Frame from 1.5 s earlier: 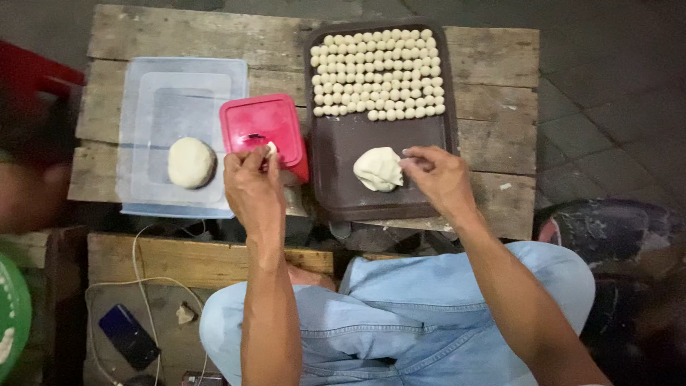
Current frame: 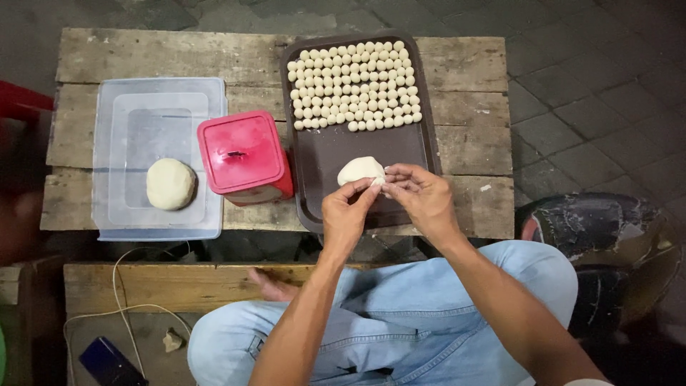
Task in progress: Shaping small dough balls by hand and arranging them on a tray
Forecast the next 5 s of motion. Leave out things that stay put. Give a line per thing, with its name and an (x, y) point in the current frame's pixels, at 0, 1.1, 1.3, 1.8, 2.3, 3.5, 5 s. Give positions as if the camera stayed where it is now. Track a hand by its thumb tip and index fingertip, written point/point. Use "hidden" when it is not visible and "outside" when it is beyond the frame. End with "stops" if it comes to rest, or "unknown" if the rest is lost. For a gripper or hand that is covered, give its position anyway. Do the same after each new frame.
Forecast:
left hand: (379, 188)/(374, 180) (374, 188)/(366, 184) (371, 185)/(371, 188) (371, 191)/(376, 176) (369, 190)/(385, 194) (343, 249)/(341, 193) (347, 131)/(347, 122)
right hand: (384, 187)/(389, 170) (379, 200)/(379, 183) (381, 194)/(383, 184) (369, 221)/(376, 185) (368, 225)/(373, 161) (354, 216)/(360, 155) (448, 151)/(450, 142)

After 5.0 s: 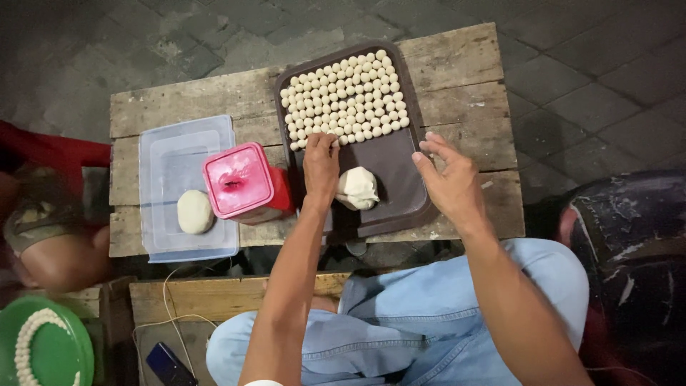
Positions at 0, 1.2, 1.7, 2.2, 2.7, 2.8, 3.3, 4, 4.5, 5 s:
small dough ball: hidden hidden (377, 197) (364, 196) (241, 190) (241, 190) (295, 193) (348, 182) (343, 186) (342, 195)
left hand: (337, 147)/(335, 138) (359, 228)/(353, 194) (361, 235)/(360, 195) (366, 215)/(346, 190) (247, 189)/(238, 194) (242, 194)/(234, 195) (295, 196)/(291, 193) (346, 189)/(349, 182) (342, 191)/(337, 179) (338, 188)/(346, 198)
right hand: (417, 159)/(421, 148) (371, 204)/(364, 190) (374, 204)/(378, 192) (383, 196)/(375, 185) (387, 183)/(381, 171) (379, 185)/(375, 176) (339, 198)/(339, 178) (351, 187)/(351, 173) (343, 195)/(345, 178) (341, 201)/(340, 184)

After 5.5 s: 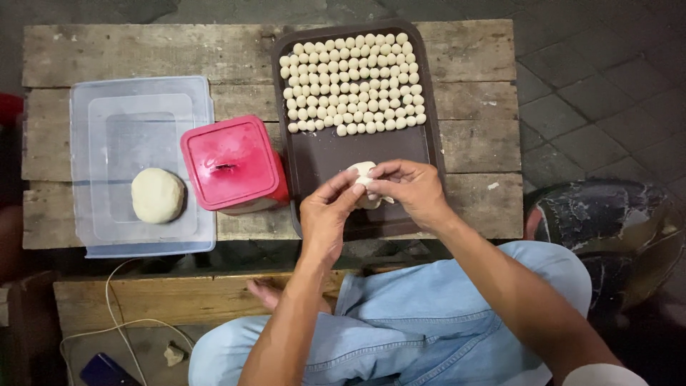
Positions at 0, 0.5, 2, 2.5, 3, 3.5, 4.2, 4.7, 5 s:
small dough ball: (363, 182) (362, 188) hidden hidden (344, 169) (331, 132) stops
small dough ball: hidden hidden hidden hidden hidden hidden hidden (384, 195) (382, 174)
left hand: (364, 186)/(354, 169) (354, 173)/(369, 179) (366, 190)/(389, 165) (377, 189)/(399, 183) (354, 171)/(344, 156) (332, 138)/(329, 128) (370, 218)/(363, 179) (369, 215)/(372, 177) (375, 205)/(359, 165)
right hand: (368, 188)/(370, 173) (363, 193)/(366, 179) (355, 291)/(336, 222) (387, 213)/(383, 161) (418, 162)/(433, 110) (414, 143)/(429, 108) (377, 198)/(386, 184) (383, 201)/(382, 188) (390, 178)/(388, 166)

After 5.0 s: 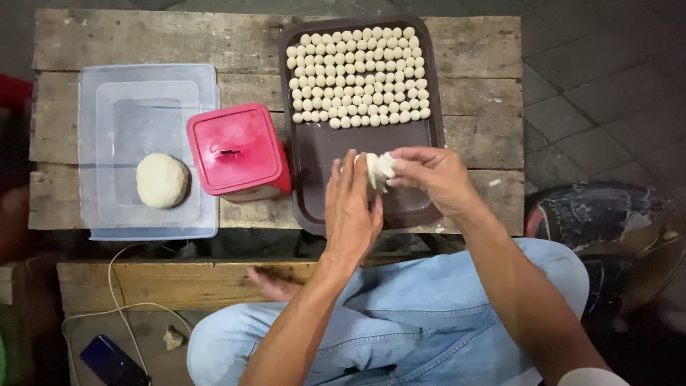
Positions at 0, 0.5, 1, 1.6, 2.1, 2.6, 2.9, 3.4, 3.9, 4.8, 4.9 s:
small dough ball: (386, 165) (352, 160) (252, 155) (263, 150) (364, 170) (371, 169) (374, 173) (372, 165) (374, 171) hidden hidden
left hand: (378, 195)/(363, 156) (351, 166)/(349, 159) (241, 162)/(238, 154) (269, 161)/(263, 159) (362, 178)/(354, 159) (367, 173)/(363, 162) (367, 168)/(370, 174) (371, 171)/(366, 155) (367, 160)/(376, 171) (389, 188)/(406, 183) (388, 186)/(401, 177)
right hand: (393, 169)/(392, 157) (384, 165)/(377, 151) (381, 164)/(377, 155) (369, 177)/(369, 163) (371, 178)/(371, 166) (380, 172)/(379, 164) (377, 174)/(379, 159) (377, 171)/(378, 156) (378, 175)/(380, 159) (390, 203)/(396, 136) (377, 222)/(377, 158)

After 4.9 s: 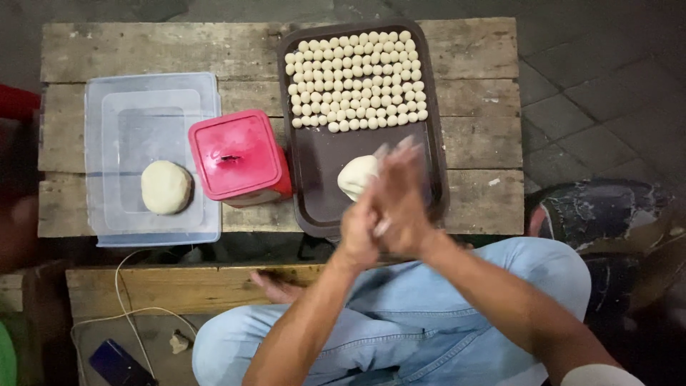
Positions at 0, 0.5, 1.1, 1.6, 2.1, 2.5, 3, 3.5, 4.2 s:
small dough ball: hidden hidden hidden hidden (323, 144) (324, 129) stops
left hand: (388, 188)/(401, 179) (399, 173)/(389, 176) (364, 162)/(382, 153) (362, 229)/(352, 179) (333, 146)/(321, 135) (325, 139)/(319, 124) (331, 151)/(326, 133) (369, 199)/(368, 164) (378, 179)/(360, 145)
right hand: (376, 224)/(375, 161) (373, 231)/(355, 196) (359, 224)/(362, 161) (359, 208)/(360, 145) (414, 149)/(426, 104) (403, 144)/(419, 107) (384, 175)/(384, 160) (379, 192)/(380, 178) (386, 166)/(387, 149)

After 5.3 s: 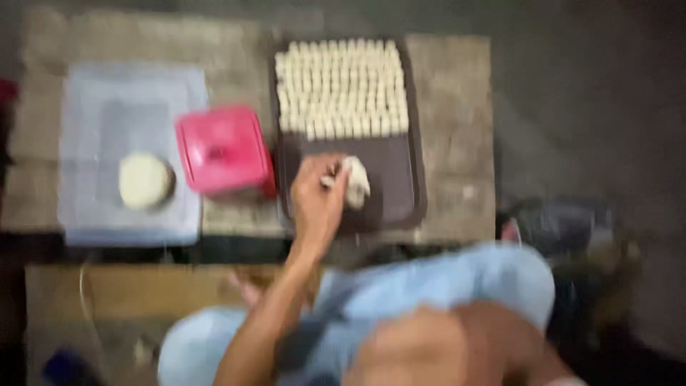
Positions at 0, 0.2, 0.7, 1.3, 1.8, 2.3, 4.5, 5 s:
small dough ball: (345, 164) (305, 155) (242, 146) (253, 155) (359, 182) (362, 180) hidden (344, 191)
left hand: (345, 168)/(346, 163) (307, 161)/(298, 156) (238, 163)/(237, 153) (248, 164)/(240, 154) (356, 184)/(357, 171) (364, 186)/(360, 173) (364, 177)/(376, 186) (350, 187)/(348, 178)
right hand: outside/(462, 357) (569, 265)/(555, 284) (371, 192)/(384, 210) (370, 190)/(376, 197) (369, 186)/(369, 180) (366, 186)/(368, 173) (346, 208)/(351, 162) (394, 171)/(408, 121)

